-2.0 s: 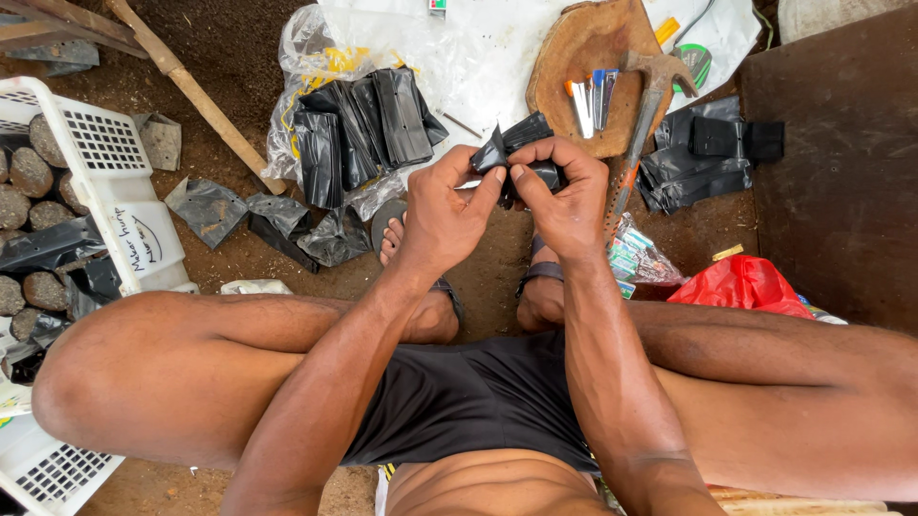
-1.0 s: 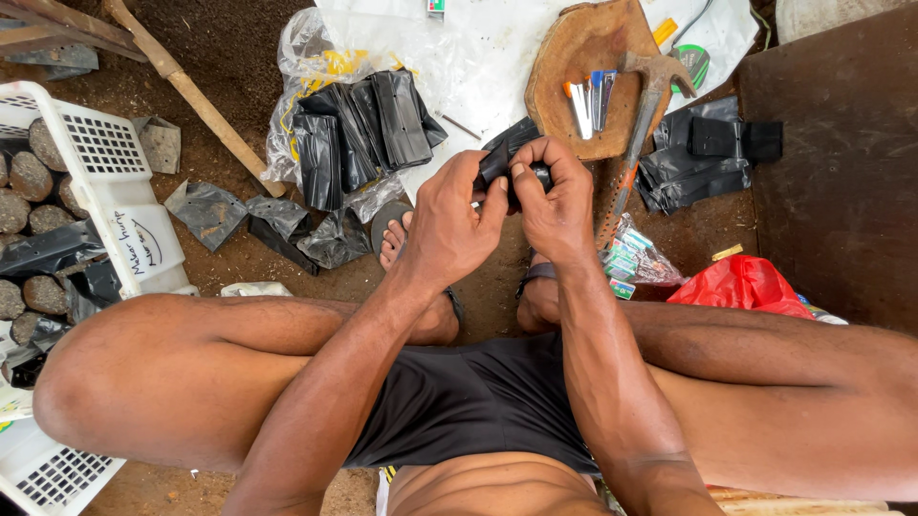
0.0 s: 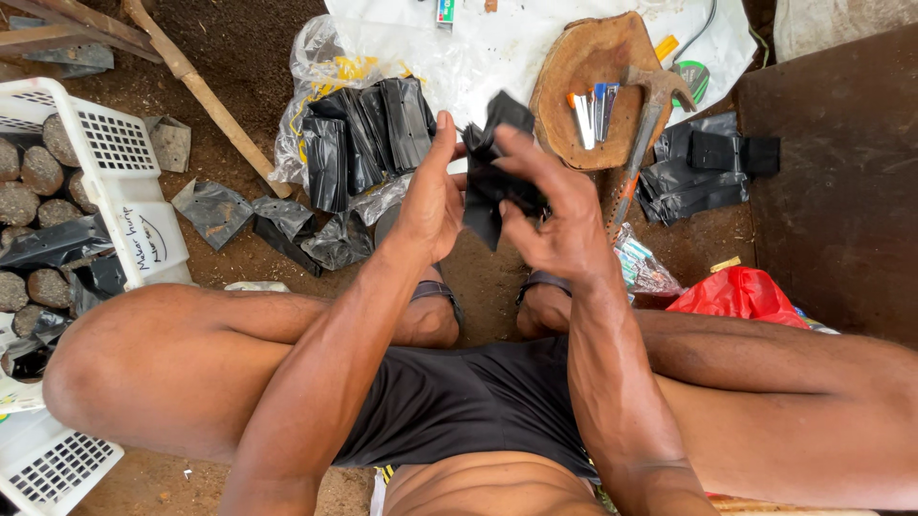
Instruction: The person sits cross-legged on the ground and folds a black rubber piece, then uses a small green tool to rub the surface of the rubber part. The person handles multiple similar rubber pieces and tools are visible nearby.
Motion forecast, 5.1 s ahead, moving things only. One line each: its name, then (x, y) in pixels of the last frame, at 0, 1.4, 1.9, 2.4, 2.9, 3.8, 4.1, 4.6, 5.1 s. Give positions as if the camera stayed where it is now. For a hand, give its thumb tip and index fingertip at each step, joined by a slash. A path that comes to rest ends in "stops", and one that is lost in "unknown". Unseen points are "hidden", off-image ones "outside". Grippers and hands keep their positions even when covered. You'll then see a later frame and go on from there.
stack of black plastic bags: (499, 169) (513, 136) (487, 121) (477, 119) (478, 99) (485, 109) (483, 114) (511, 139) (464, 109)
left hand: (442, 127)/(485, 150) (462, 136)/(406, 58) (438, 109)/(428, 44) (464, 112)/(455, 61) (481, 123)/(457, 53) (473, 111)/(477, 50) (483, 110)/(477, 46) (499, 128)/(520, 94) (484, 132)/(476, 69)
right hand: (510, 207)/(505, 131) (531, 151)/(535, 129) (545, 156)/(515, 144) (472, 205)/(533, 92) (489, 176)/(528, 94) (495, 183)/(510, 145) (483, 199)/(504, 162) (530, 185)/(525, 166) (691, 102)/(613, 123)

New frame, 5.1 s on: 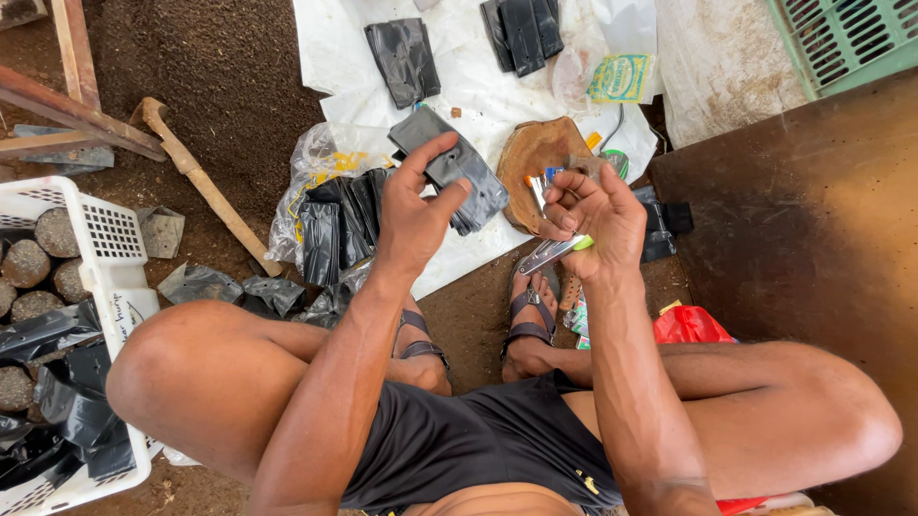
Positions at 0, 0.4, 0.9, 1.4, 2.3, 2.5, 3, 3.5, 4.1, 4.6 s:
stack of black plastic bags: (450, 169) (503, 229) (494, 228) (434, 183) (475, 207) (471, 202) (467, 203) (469, 197) (443, 177) (452, 181)
small green and metal stapler: (555, 252) (540, 234) (528, 238) (546, 246) (551, 217) (540, 224) (543, 234) (553, 235) (512, 250) (518, 254)
left hand: (468, 185)/(458, 141) (527, 257)/(519, 206) (513, 250)/(503, 209) (445, 193)/(428, 155) (486, 225)/(486, 184) (457, 195)/(469, 188) (451, 190)/(465, 187) (477, 216)/(471, 181) (468, 219)/(444, 160) (477, 225)/(454, 159)
right hand: (614, 160)/(562, 177) (609, 165)/(550, 163) (556, 200)/(553, 181) (545, 213)/(538, 209) (520, 200)/(512, 195) (489, 232)/(511, 217) (506, 230)/(514, 231) (514, 219)/(518, 232) (500, 255)/(508, 214) (519, 247)/(508, 219)

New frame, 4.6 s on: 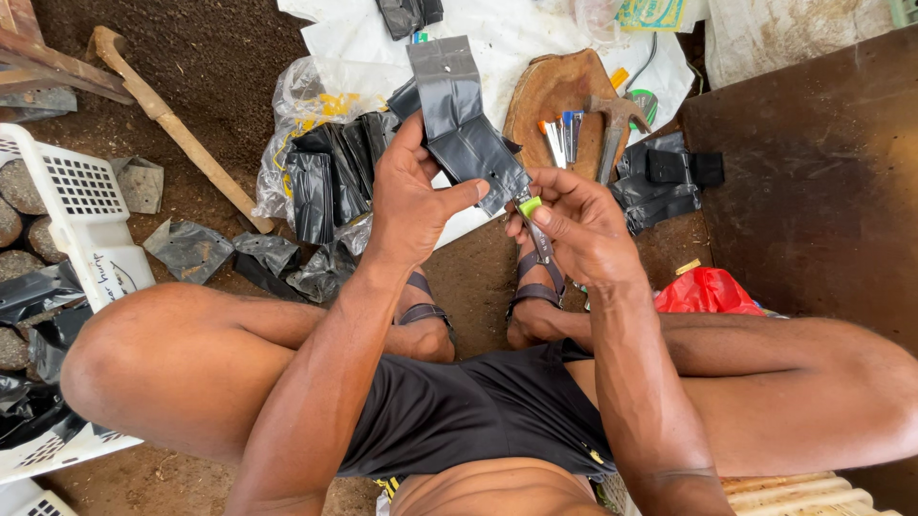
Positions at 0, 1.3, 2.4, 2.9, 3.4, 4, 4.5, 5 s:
stack of black plastic bags: (462, 135) (473, 147) (473, 151) (482, 162) (478, 163) (483, 171) (478, 161) (452, 135)
small green and metal stapler: (535, 221) (533, 217) (548, 202) (572, 200) (570, 203) (564, 200) (567, 202) (506, 213)
left hand: (489, 187)/(464, 107) (459, 144)/(474, 128) (456, 156)/(475, 141) (463, 157)/(483, 154) (467, 151)/(479, 142) (466, 152)/(480, 147) (461, 147)/(478, 136) (428, 124)/(446, 115)
right hand: (537, 214)/(524, 179) (535, 217)/(523, 186) (544, 216)/(531, 187) (514, 215)/(537, 197) (526, 194)/(534, 189) (521, 197)/(526, 194) (523, 200)/(523, 209) (512, 229)/(501, 201)

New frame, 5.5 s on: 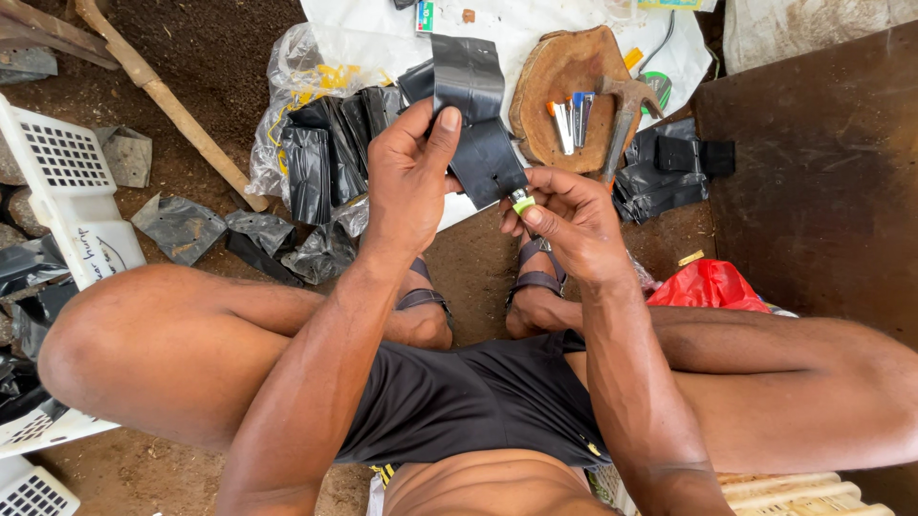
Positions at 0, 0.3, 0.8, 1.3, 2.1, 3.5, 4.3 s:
stack of black plastic bags: (473, 123) (482, 127) (488, 131) (498, 137) (490, 139) (473, 121) (484, 131)
small green and metal stapler: (522, 204) (525, 201) (529, 195) (593, 198) (582, 186) (528, 204) (548, 202)
left hand: (453, 112)/(471, 104) (460, 118)/(480, 107) (469, 122)/(485, 111) (495, 172)/(501, 126) (472, 131)/(485, 122) (453, 116)/(471, 104) (466, 124)/(485, 109)
right hand: (529, 213)/(516, 179) (528, 208)/(523, 175) (529, 197)/(521, 178) (548, 195)/(549, 180) (541, 184)/(541, 191) (527, 210)/(517, 174) (531, 221)/(533, 189)

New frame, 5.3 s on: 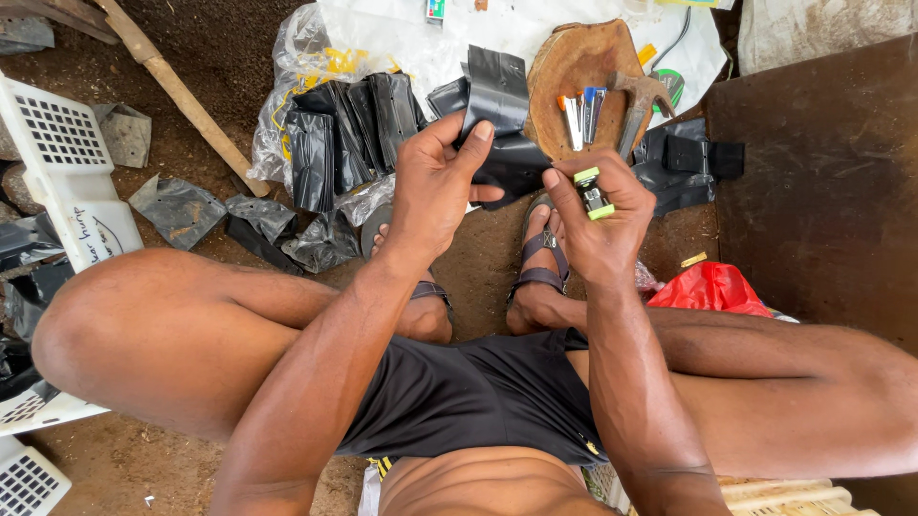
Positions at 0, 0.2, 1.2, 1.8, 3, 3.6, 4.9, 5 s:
stack of black plastic bags: (501, 132) (501, 130) (499, 117) (500, 122) (498, 125) (475, 102) (507, 128) (514, 135)
small green and metal stapler: (592, 193) (597, 189) (540, 197) (572, 188) (589, 189) (532, 201) (613, 196) (626, 194)
left hand: (487, 127)/(499, 116) (487, 122)/(502, 111) (485, 117)/(497, 96) (486, 119)/(500, 102) (481, 117)/(495, 105) (459, 95)/(475, 83) (496, 162)/(504, 108) (510, 167)/(512, 115)
right hand: (550, 175)/(556, 178) (547, 183)/(548, 188) (538, 203)/(530, 171) (539, 207)/(541, 179) (541, 186)/(547, 188) (533, 211)/(519, 176) (559, 189)/(564, 189) (576, 187)/(570, 174)

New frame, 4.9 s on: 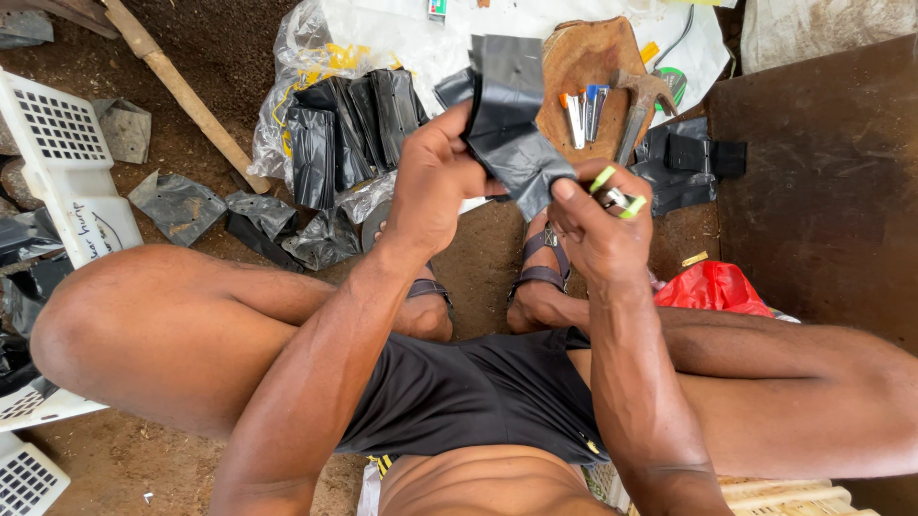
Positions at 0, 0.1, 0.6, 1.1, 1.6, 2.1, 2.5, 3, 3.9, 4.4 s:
stack of black plastic bags: (509, 126) (516, 133) (503, 129) (490, 110) (478, 103) (497, 111) (504, 116) (502, 120) (505, 124) (479, 107)
small green and metal stapler: (615, 195) (628, 194) (589, 188) (575, 182) (531, 198) (538, 194) (539, 192) (587, 195) (594, 190) (559, 193)
left hand: (498, 160)/(507, 106) (512, 165)/(515, 113) (487, 124)/(500, 118) (477, 113)/(487, 101) (463, 98)/(478, 87) (484, 113)/(496, 99) (490, 120)/(503, 108) (488, 143)/(501, 103) (492, 124)/(504, 121) (468, 105)/(477, 95)
right hand: (561, 188)/(566, 188) (578, 186)/(572, 172) (543, 174)/(547, 179) (554, 195)/(543, 172) (527, 212)/(523, 171) (532, 204)/(533, 168) (531, 199)/(536, 173) (536, 189)/(541, 182) (551, 172)/(564, 170) (565, 198)/(538, 160)

